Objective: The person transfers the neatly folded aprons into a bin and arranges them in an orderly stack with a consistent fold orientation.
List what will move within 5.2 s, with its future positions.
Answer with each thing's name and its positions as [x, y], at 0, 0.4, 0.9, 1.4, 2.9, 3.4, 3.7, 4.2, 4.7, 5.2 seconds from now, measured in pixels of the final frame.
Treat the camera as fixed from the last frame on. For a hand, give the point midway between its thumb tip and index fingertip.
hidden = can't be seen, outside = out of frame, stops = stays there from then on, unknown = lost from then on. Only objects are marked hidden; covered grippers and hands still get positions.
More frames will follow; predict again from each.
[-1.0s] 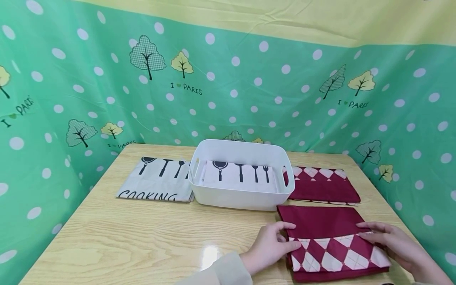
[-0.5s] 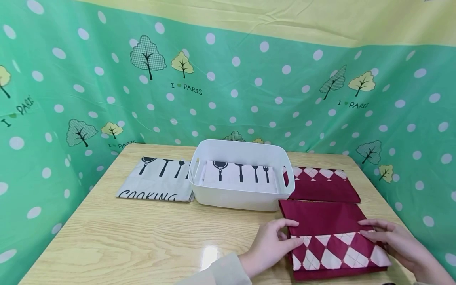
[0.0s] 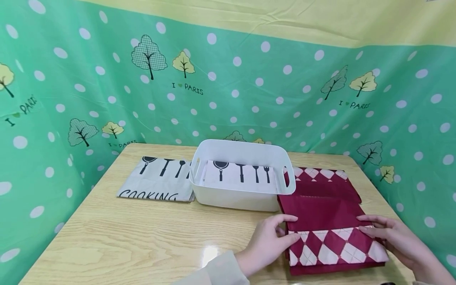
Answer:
folded burgundy argyle apron: [330, 231] [329, 229] [324, 223] [318, 218] [300, 208] [291, 203] [285, 200] [278, 194] [272, 186] [265, 179]
left hand: [299, 230] [296, 226] [289, 219] [280, 213] [258, 197] [249, 190] [242, 185] [234, 178] [228, 170] [224, 163]
right hand: [360, 225] [360, 224] [357, 221] [352, 216] [335, 205] [326, 200] [320, 196] [311, 189] [305, 182] [302, 175]

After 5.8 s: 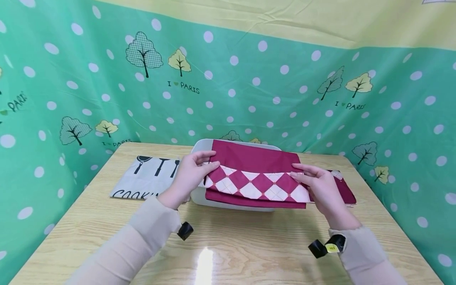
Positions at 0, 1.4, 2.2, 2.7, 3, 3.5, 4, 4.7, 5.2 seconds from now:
folded burgundy argyle apron: [256, 173] [245, 162] [244, 163] [242, 165] [242, 164] [241, 166] [240, 166] [240, 167] [232, 180]
left hand: [214, 158] [204, 146] [202, 149] [202, 150] [202, 151] stops
right hand: [293, 168] [282, 158] [280, 158] [279, 160] stops

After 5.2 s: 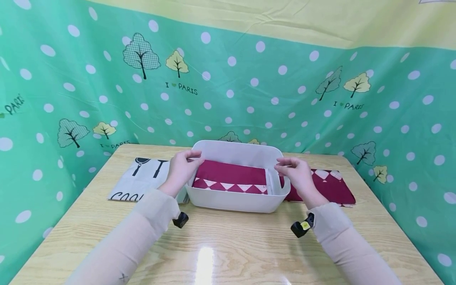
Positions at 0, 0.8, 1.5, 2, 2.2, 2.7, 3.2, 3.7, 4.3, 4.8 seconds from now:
left hand: [198, 155] [199, 153] [203, 150] [207, 151] [209, 152] [213, 156] [222, 163] [228, 174] [231, 183] [233, 194]
right hand: [275, 163] [277, 160] [282, 157] [287, 155] [289, 154] [297, 154] [306, 157] [315, 164] [324, 169] [329, 173]

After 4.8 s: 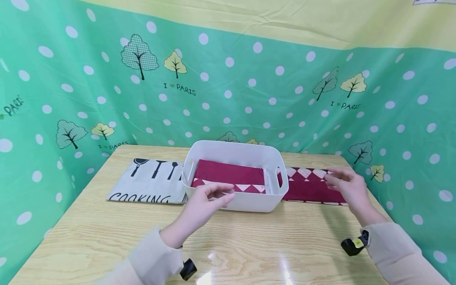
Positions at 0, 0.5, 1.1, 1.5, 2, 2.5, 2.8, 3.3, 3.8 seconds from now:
left hand: [231, 194] [233, 206] [235, 212] [237, 215] [239, 218] [242, 222] [243, 223] [246, 226] [252, 226]
right hand: [326, 172] [330, 176] [334, 181] [335, 182] [339, 183] [341, 182] [345, 182] [346, 183] [343, 189]

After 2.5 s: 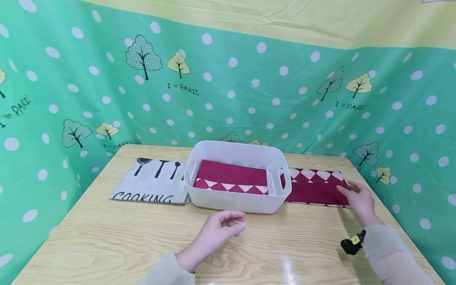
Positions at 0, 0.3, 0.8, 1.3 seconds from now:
left hand: [243, 223] [245, 224] [248, 227] [254, 228]

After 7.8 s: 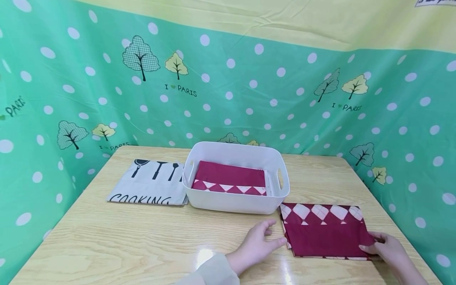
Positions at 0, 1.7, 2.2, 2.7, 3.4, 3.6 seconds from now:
folded burgundy argyle apron: [326, 230] [328, 234] [329, 235] [330, 239] [332, 241] [332, 242]
left hand: [280, 232] [284, 225] [289, 228] [290, 234] stops

